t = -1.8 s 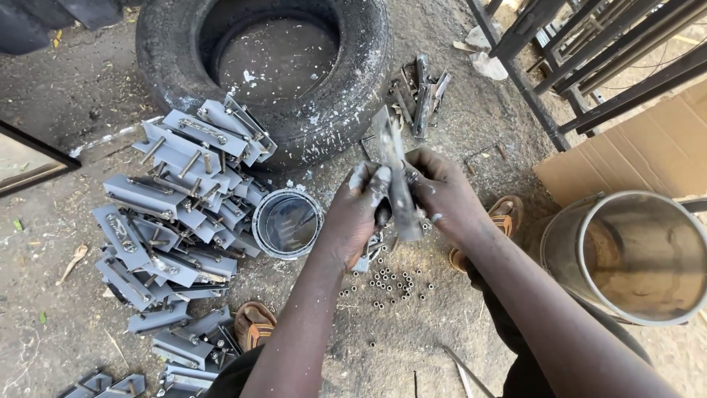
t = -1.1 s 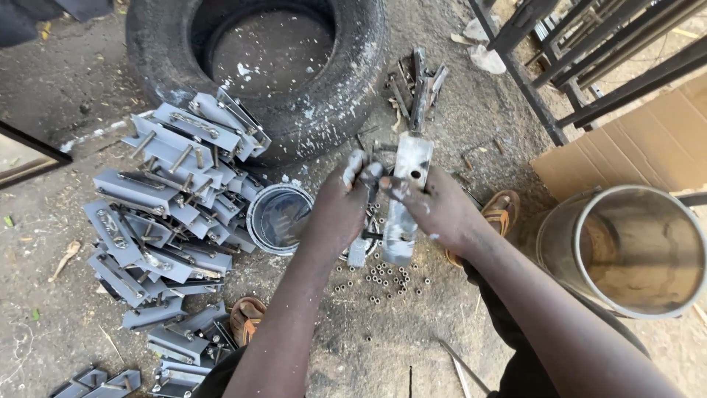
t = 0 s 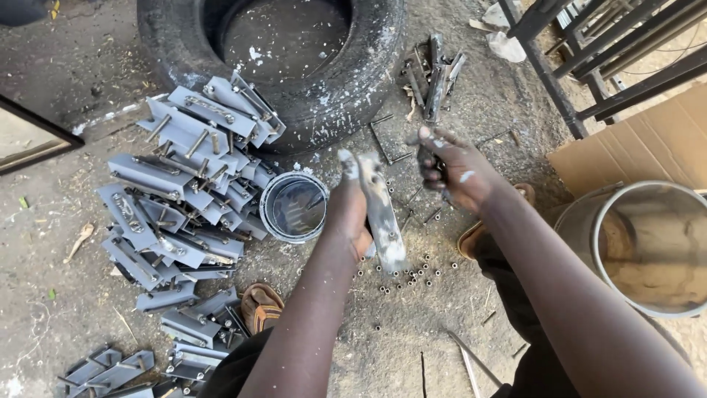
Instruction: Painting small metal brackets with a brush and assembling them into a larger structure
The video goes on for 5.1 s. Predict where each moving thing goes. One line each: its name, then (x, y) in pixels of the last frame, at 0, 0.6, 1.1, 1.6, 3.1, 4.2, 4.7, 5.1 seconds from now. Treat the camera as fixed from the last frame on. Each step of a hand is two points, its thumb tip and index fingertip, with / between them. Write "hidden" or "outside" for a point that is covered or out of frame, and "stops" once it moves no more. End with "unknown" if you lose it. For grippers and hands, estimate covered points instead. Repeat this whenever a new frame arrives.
steel angle bracket with holes: (380, 212) (303, 188) (250, 170) (165, 176) (245, 167) (154, 172) (154, 175) (148, 173)
paintbrush with green-tipped yellow handle: hidden (378, 217) (375, 225) (324, 182) (311, 182) (299, 179) (283, 197) (291, 189)
left hand: (351, 156)/(377, 176) (268, 169)/(278, 176) (224, 165)/(226, 158) (169, 195)/(174, 182) (213, 198)/(230, 194) (108, 206)/(134, 199) (132, 198)/(158, 194) (135, 204)/(161, 203)
right hand: (424, 132)/(425, 137) (382, 230)/(386, 230) (371, 226)/(376, 221) (329, 184)/(333, 178) (304, 144)/(308, 144) (301, 163)/(310, 175) (281, 199)/(292, 200) (295, 183)/(310, 189)

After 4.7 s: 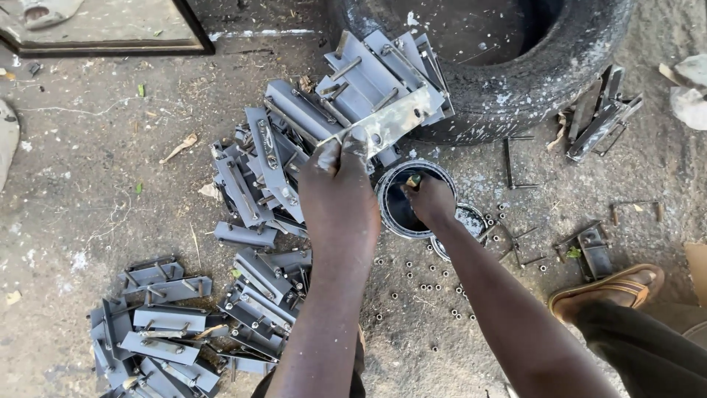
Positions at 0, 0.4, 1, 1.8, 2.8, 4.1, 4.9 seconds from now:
steel angle bracket with holes: (378, 128) (371, 124) (415, 126) (568, 140) (620, 167) (620, 160) (595, 165)
paintbrush with green-tipped yellow handle: (412, 186) (425, 181) (451, 200) outside outside outside outside
left hand: (348, 146)/(366, 150) (346, 154)/(363, 160) (377, 150)/(375, 140) (501, 157)/(485, 141) (556, 172)/(541, 166) (546, 163)/(541, 167) (537, 178)/(511, 163)
right hand: (409, 187)/(416, 192) (433, 177)/(440, 188) (455, 194)/(461, 209) outside outside outside outside

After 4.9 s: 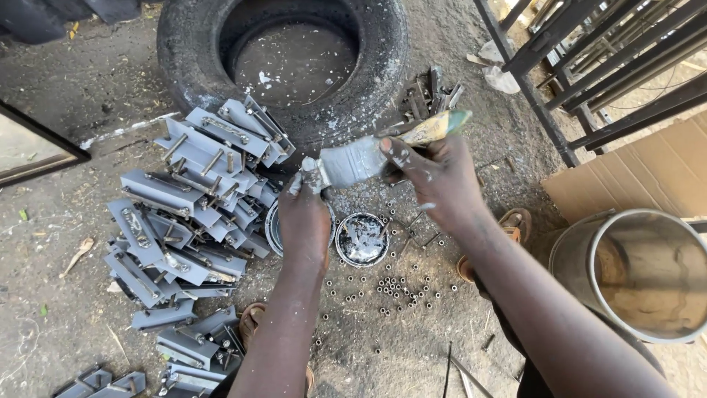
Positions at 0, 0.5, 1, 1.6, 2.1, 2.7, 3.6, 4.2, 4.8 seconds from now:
steel angle bracket with holes: (353, 165) (352, 160) (352, 151) (388, 188) (383, 179) (375, 166) (360, 160) (362, 177) (366, 181)
paintbrush with green-tipped yellow handle: (392, 144) (403, 134) (474, 107) (411, 125) (411, 135) (436, 116) (483, 117) (482, 127) (482, 134)
left hand: (307, 190)/(304, 182) (304, 190)/(295, 181) (299, 181)/(311, 173) (358, 214)/(364, 200) (345, 217)/(361, 201) (326, 210)/(343, 189) (304, 199)/(304, 178) (308, 205)/(313, 180) (307, 202)/(308, 185)
right hand: (386, 140)/(384, 143) (391, 129)/(386, 133) (466, 99)/(462, 101) (408, 128)/(406, 145) (407, 144)/(399, 142) (431, 111)/(418, 113) (485, 125)/(476, 124) (477, 136)/(503, 159) (497, 152)/(486, 138)

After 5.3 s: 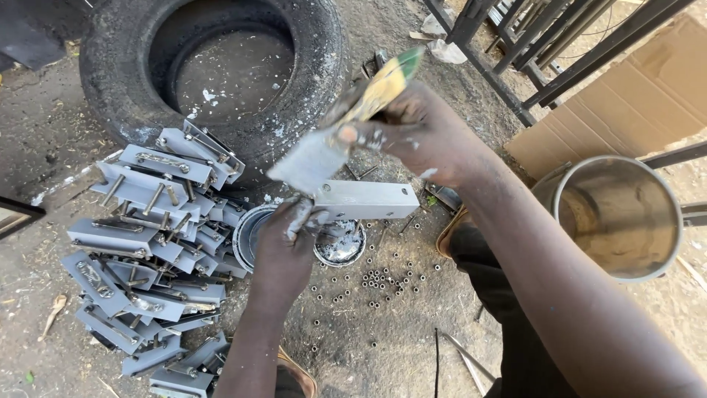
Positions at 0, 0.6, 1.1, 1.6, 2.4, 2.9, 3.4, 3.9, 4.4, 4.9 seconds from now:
steel angle bracket with holes: (362, 200) (379, 213) (376, 208) (355, 196) (319, 182) (293, 177) (296, 169) (287, 157) (319, 175) (318, 172)
paintbrush with green-tipped yellow handle: (349, 122) (362, 118) (356, 118) (367, 114) (339, 121) (345, 129) (331, 163) (429, 99) (408, 146) (405, 140)
left hand: (310, 225)/(319, 207) (321, 233)/(323, 206) (319, 235)/(311, 202) (307, 229)/(305, 203) (279, 219)/(283, 194) (259, 203)/(274, 202) (269, 239)/(265, 209) (260, 202)/(261, 187) (269, 207)/(272, 190) (263, 214)/(266, 188)
right hand: (343, 126)/(331, 123) (352, 138)/(336, 133) (350, 135)/(334, 131) (366, 120)/(360, 130) (337, 135)/(332, 134) (333, 147)/(334, 133) (330, 178)/(320, 162) (417, 99)/(413, 101) (399, 142)/(392, 144) (385, 140)/(382, 135)

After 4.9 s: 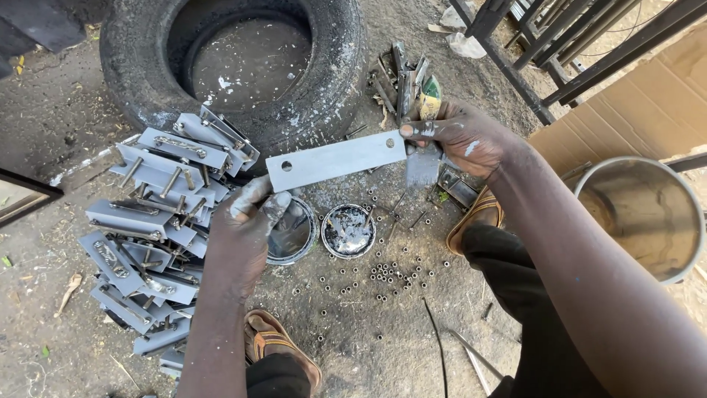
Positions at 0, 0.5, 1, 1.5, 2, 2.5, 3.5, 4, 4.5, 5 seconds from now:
steel angle bracket with holes: (336, 160) (341, 170) (348, 183) (313, 207) (225, 225) (148, 225) (190, 228) (205, 207) (274, 182) (252, 183)
paintbrush with green-tipped yellow handle: (425, 130) (436, 114) (442, 115) (407, 132) (333, 185) (278, 218) (300, 203) (343, 150) (308, 171) (297, 163)
left hand: (280, 199)/(283, 174) (279, 204)/(281, 202) (298, 209)/(308, 217) (256, 241)/(284, 234) (219, 260)/(230, 263) (141, 268)/(147, 260) (175, 266)/(188, 265) (189, 249)/(203, 239) (256, 225)/(263, 218) (243, 225)/(242, 215)
right hand: (405, 130)/(402, 125) (408, 130)/(410, 122) (417, 137)/(417, 128) (390, 155)/(387, 152) (322, 172)/(327, 174) (272, 219)/(285, 217) (305, 191)/(312, 196) (351, 132)/(356, 135) (310, 153)/(314, 160) (301, 149)/(304, 150)

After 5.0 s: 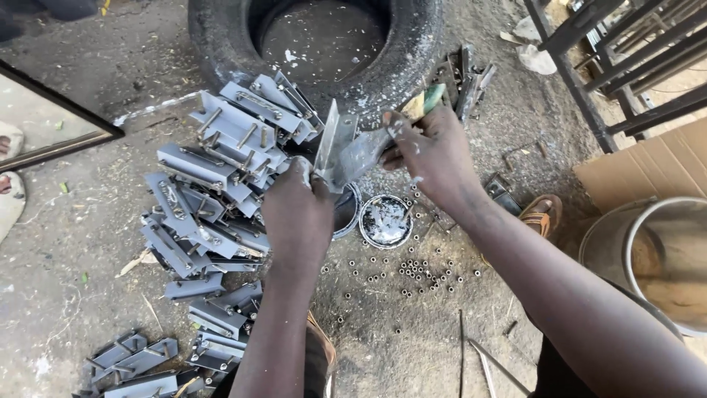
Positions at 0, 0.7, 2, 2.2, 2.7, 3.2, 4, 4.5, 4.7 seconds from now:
steel angle bracket with holes: (336, 147) (359, 150) (376, 149) (373, 149) (374, 142) (373, 146) (374, 155) (382, 155) (382, 165)
paintbrush with green-tipped yellow handle: (387, 134) (436, 104) (476, 98) (413, 143) (428, 133) (437, 122) (433, 146) (424, 153) (462, 113)
left hand: (322, 186)/(317, 177) (329, 186)/(309, 158) (336, 184)/(339, 180) (340, 187)/(339, 184) (340, 186)/(339, 180) (338, 184)/(339, 178) (352, 185)/(358, 188) (352, 184)/(358, 183) (336, 193)/(341, 182)
right hand: (397, 120)/(394, 123) (449, 90)/(433, 102) (489, 81)/(479, 88) (424, 126)/(417, 134) (439, 121)/(428, 127) (442, 129)/(430, 117) (438, 129)/(432, 131) (432, 142)/(426, 140) (470, 113)/(463, 108)

